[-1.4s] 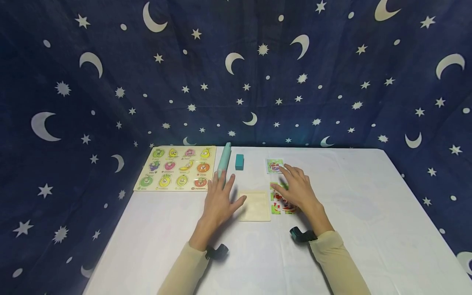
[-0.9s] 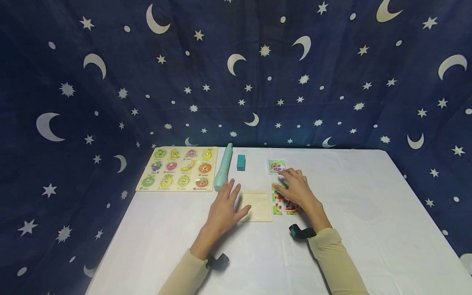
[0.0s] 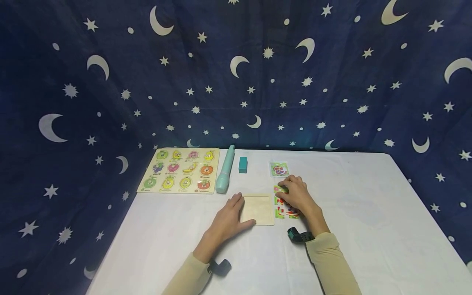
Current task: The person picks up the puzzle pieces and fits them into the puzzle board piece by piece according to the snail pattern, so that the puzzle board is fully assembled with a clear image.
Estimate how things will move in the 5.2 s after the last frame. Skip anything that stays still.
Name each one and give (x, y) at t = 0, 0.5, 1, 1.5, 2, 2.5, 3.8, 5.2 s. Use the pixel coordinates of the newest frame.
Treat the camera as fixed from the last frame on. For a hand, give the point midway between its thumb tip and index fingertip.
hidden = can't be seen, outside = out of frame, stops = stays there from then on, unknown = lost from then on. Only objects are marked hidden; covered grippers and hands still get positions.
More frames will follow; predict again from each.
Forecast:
green corner puzzle piece with pink spot: (279, 189) (278, 189) (277, 189) (274, 187) (263, 192) (255, 197) (248, 199) (248, 199)
right hand: (279, 190) (279, 189) (278, 188) (276, 186) (267, 189) (258, 194) (251, 201) (264, 190)

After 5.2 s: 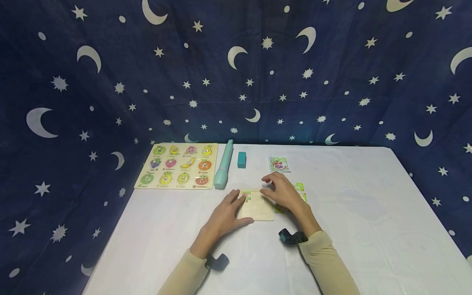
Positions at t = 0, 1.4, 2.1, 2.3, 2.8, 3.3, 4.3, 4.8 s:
green edge puzzle piece with red tip: hidden (288, 184) (287, 185) (287, 185) (287, 185) (287, 184) (278, 185) (269, 188)
right hand: (263, 186) (287, 182) (290, 183) (291, 184) (290, 185) (291, 185) (283, 184) (273, 187)

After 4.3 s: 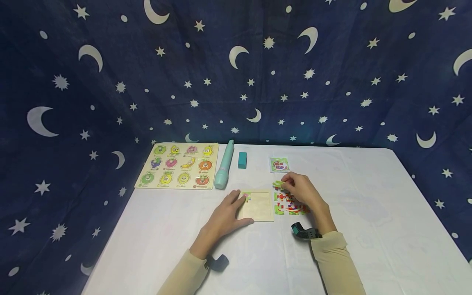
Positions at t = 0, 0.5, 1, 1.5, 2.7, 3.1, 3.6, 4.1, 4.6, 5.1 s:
green edge puzzle piece with red tip: (279, 185) (269, 189) (261, 193) (256, 194) stops
right hand: (284, 184) (274, 188) (266, 191) (261, 194) (256, 197) (257, 197) (258, 197) (258, 197) (260, 195) (271, 185)

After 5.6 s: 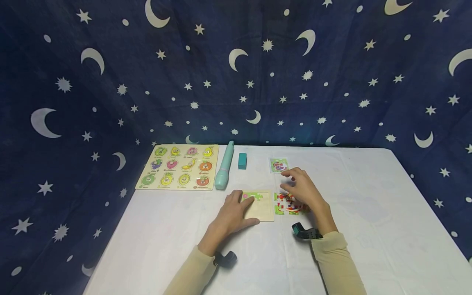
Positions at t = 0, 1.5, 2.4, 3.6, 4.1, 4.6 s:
green corner puzzle piece with white spots: hidden (301, 187) (301, 187) (284, 186) (273, 189) (266, 194)
right hand: (283, 181) (303, 188) (306, 184) (288, 183) (278, 187) (270, 191)

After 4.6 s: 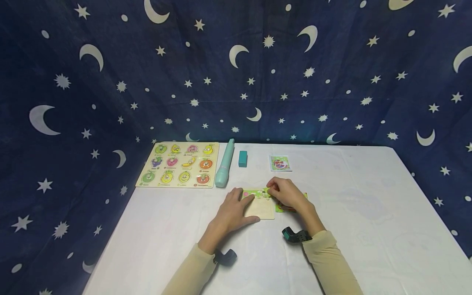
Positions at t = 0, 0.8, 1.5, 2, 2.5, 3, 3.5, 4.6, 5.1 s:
left hand: (258, 208) (258, 208) (251, 207) stops
right hand: (270, 190) (265, 195) (265, 195) (267, 193) (273, 189) (277, 191) (281, 193) stops

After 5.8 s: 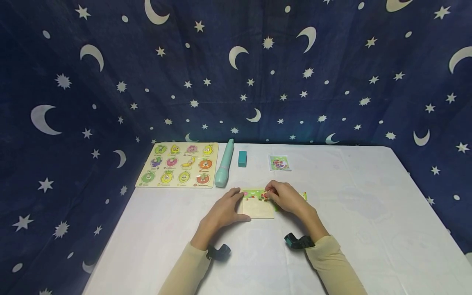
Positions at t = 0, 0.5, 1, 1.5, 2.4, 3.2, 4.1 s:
green and red edge puzzle piece: (263, 197) (252, 202) stops
right hand: (267, 194) (256, 201) (252, 201) (251, 204) (250, 204) (260, 199) (281, 191)

